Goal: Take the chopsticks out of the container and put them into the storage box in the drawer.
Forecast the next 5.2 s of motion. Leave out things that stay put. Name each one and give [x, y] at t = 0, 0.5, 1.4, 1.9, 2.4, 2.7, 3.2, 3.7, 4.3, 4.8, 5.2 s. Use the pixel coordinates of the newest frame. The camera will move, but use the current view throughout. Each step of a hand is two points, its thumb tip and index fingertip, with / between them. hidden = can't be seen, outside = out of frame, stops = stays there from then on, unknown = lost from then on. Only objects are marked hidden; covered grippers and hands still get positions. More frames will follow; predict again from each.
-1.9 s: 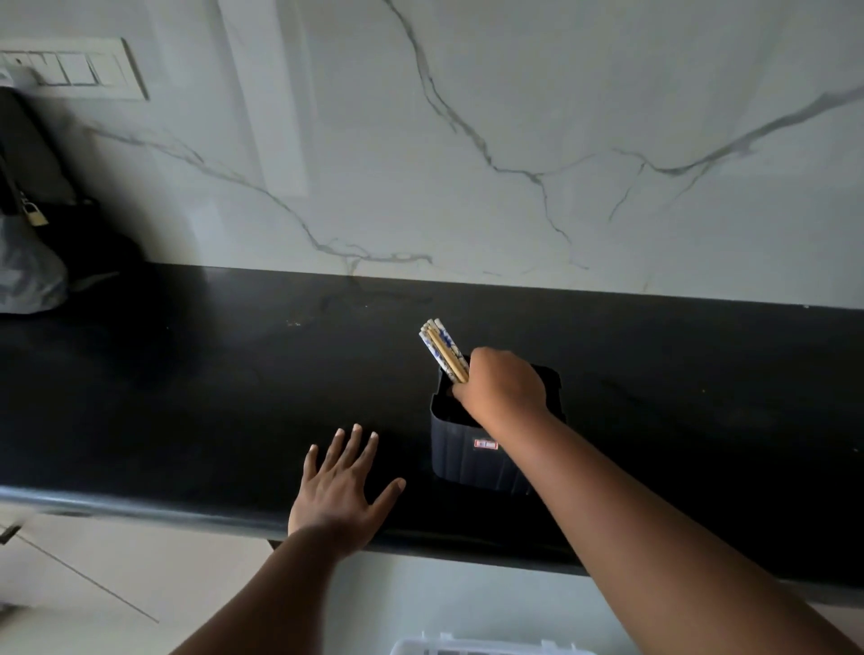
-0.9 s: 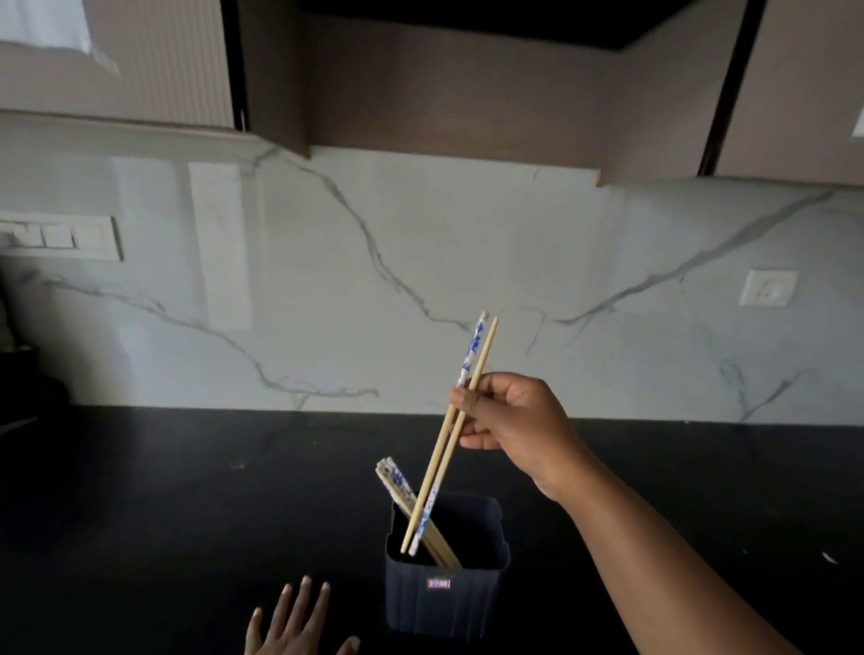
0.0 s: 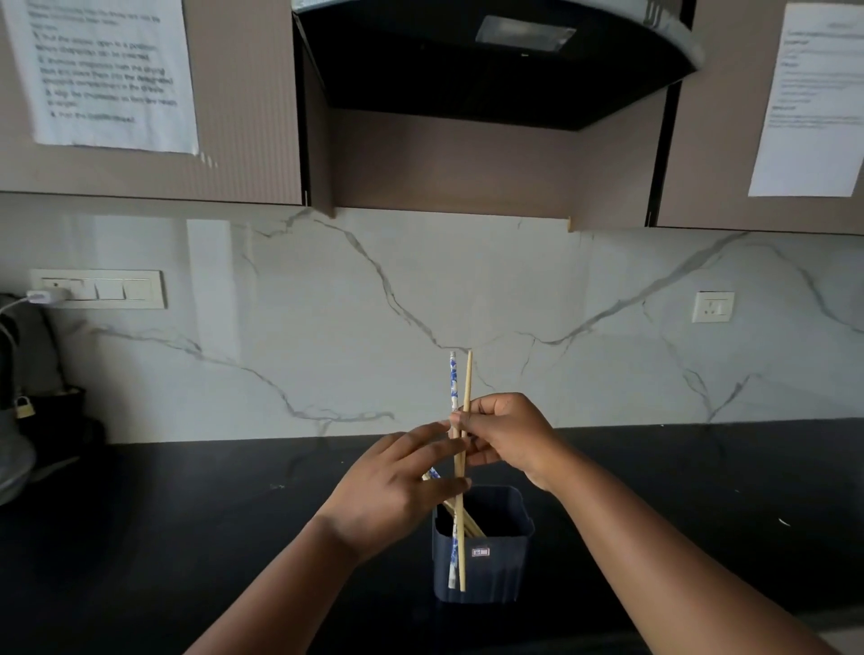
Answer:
pair of wooden chopsticks with blue-white ends: [459, 470] [439, 451] [486, 634] outside outside outside outside hidden hidden hidden hidden
pair of wooden chopsticks with blue-white ends: hidden hidden hidden hidden hidden hidden hidden hidden [448, 500] [484, 465] [495, 436]
left hand: [442, 494]/[467, 478] [433, 401]/[434, 406] [383, 604]/[370, 580] [388, 614]/[376, 571] [390, 612]/[375, 569] [389, 611]/[375, 571] [389, 611]/[376, 571] [391, 609]/[376, 566] [389, 610]/[376, 565] [391, 608]/[376, 563] [400, 583]/[373, 534]
right hand: [450, 413]/[447, 423] [454, 410]/[447, 409] [464, 629]/[459, 622] outside outside outside outside [466, 514]/[468, 519] [455, 502]/[456, 496] [474, 458]/[484, 468] [492, 410]/[490, 411]

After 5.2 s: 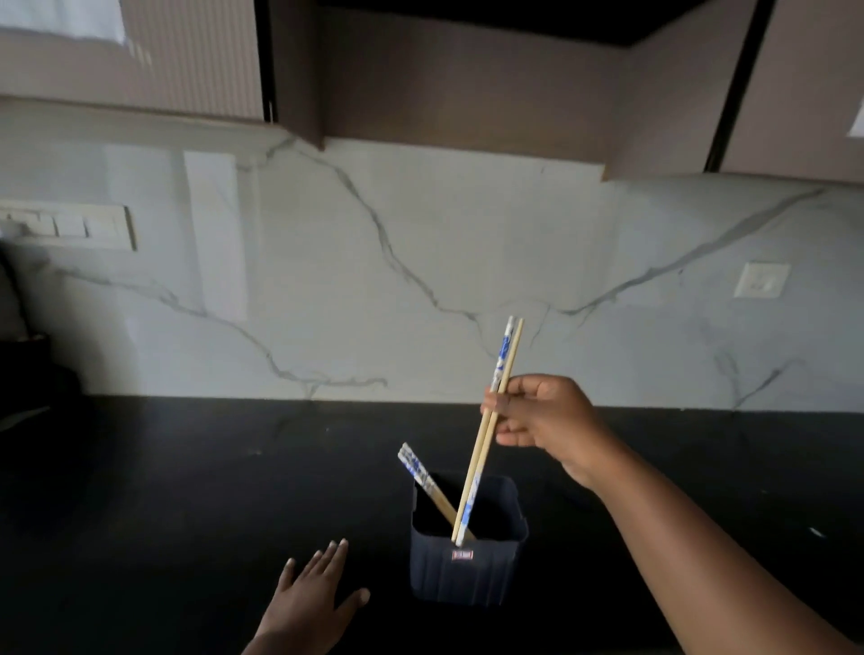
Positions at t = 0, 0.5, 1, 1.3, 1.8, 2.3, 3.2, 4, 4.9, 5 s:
pair of wooden chopsticks with blue-white ends: [487, 429] [455, 465] [451, 497] [441, 489] [442, 505] [428, 516] outside outside hidden hidden
left hand: [370, 581]/[345, 521] [425, 501]/[461, 476] [442, 507]/[465, 499] [435, 437]/[447, 443] [442, 469]/[466, 461] [420, 486]/[438, 464] [370, 611]/[359, 558] stops
right hand: [487, 398]/[485, 399] [451, 414]/[453, 416] [441, 431]/[441, 438] [451, 440]/[444, 437] [446, 459]/[440, 447] [429, 477]/[425, 475] outside outside [436, 488]/[434, 483] [431, 495]/[433, 489]

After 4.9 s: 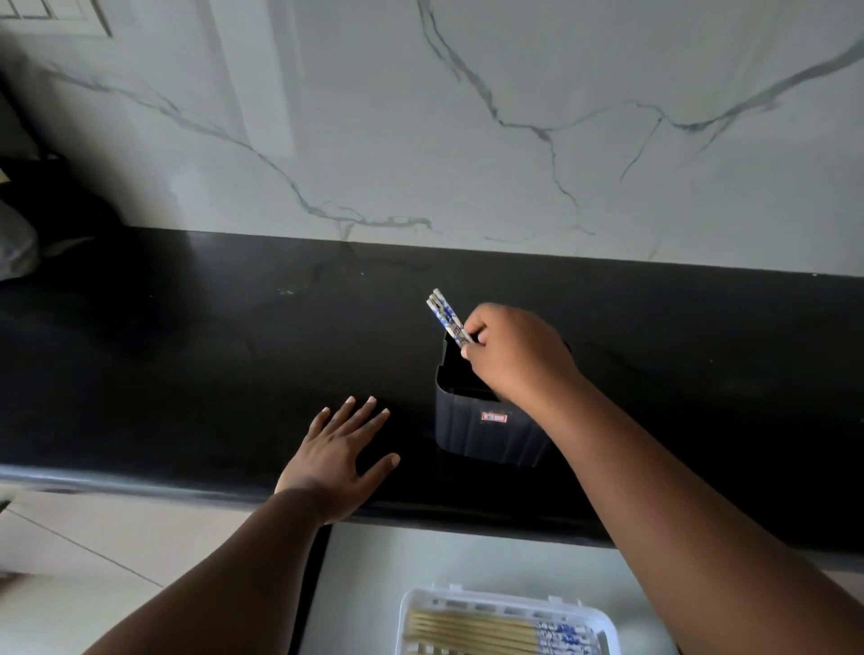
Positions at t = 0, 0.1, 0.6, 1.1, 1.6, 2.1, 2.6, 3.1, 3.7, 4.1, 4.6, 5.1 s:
pair of wooden chopsticks with blue-white ends: [467, 344] [467, 347] [477, 358] [508, 298] [537, 280] [515, 339] [476, 330] [505, 329] [509, 370] [507, 400] [488, 592] [504, 651]
left hand: [394, 452]/[386, 400] [394, 452]/[386, 401] [394, 453]/[386, 402] [394, 454]/[386, 402] [407, 413]/[371, 334] [529, 426]/[564, 416] [473, 290]/[510, 306] [519, 235]/[540, 249] [562, 280]/[545, 292] [487, 216]/[489, 275] [384, 442]/[346, 395] [380, 455]/[344, 399]
right hand: [470, 343]/[469, 337] [464, 350]/[469, 343] [463, 357]/[471, 341] [492, 283]/[497, 263] [543, 223]/[550, 203] [534, 275]/[533, 277] [522, 360]/[512, 334] [501, 379]/[497, 358] [500, 425]/[496, 403] [498, 450]/[496, 436] [501, 650]/[503, 633] outside

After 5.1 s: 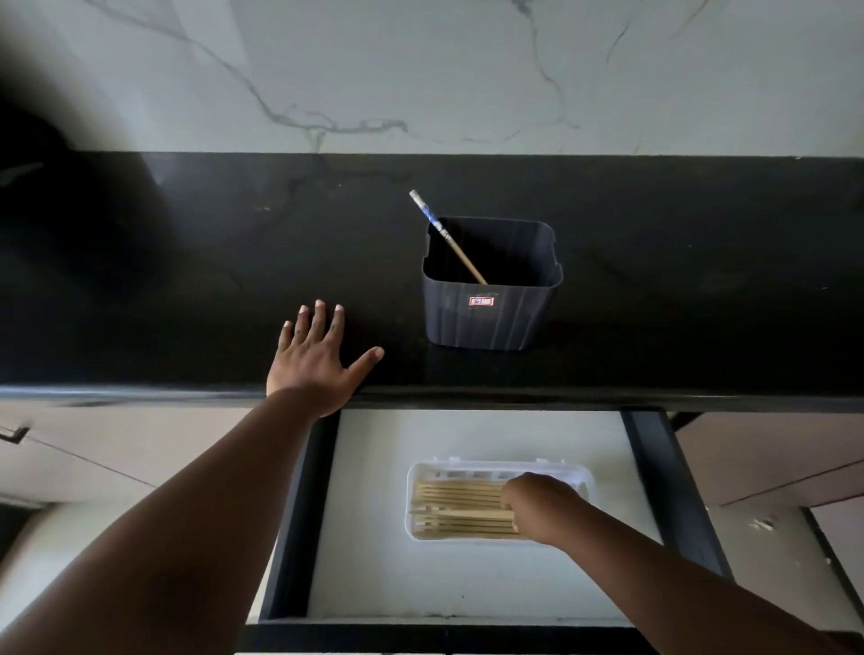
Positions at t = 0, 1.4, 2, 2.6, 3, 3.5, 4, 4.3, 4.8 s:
single wooden chopstick with blue-white end: [455, 247] [455, 247] [463, 227] [524, 91] [540, 85] [437, 269] [496, 498] [490, 501] hidden
left hand: [377, 348]/[336, 303] [376, 346]/[334, 298] [375, 346]/[333, 297] [454, 228]/[472, 148] [520, 80]/[570, 47] [386, 136]/[397, 183] [397, 357]/[382, 315] stops
right hand: [533, 512]/[526, 519] [457, 262]/[453, 269] [467, 239]/[479, 249] [515, 64]/[521, 61] [512, 92]/[496, 116] [432, 306]/[429, 311] [556, 516]/[539, 511] [538, 513]/[534, 515] [531, 501]/[523, 488]

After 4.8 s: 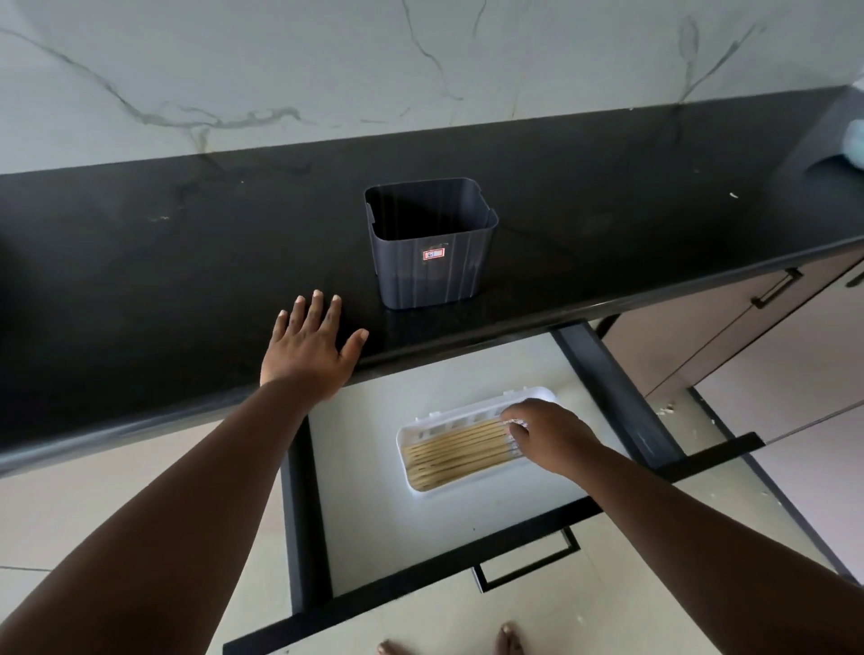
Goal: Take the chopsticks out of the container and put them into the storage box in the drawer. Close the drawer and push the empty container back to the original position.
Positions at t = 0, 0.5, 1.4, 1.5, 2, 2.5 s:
dark ribbed plastic container: [429, 243] [429, 243] [429, 243] [429, 243] [429, 243] [411, 210]
kitchen drawer with black handle: [459, 459] [459, 459] [481, 412] [478, 400] [454, 367] hidden
left hand: [360, 331]/[332, 295] [461, 551]/[410, 473] [429, 514]/[388, 454] [424, 478]/[382, 419] [414, 298]/[341, 247] [405, 226]/[346, 187]
right hand: [511, 422]/[501, 416] [559, 528]/[540, 492] [573, 481]/[560, 408] [557, 453]/[548, 380] [484, 300]/[518, 239] [432, 234]/[448, 202]

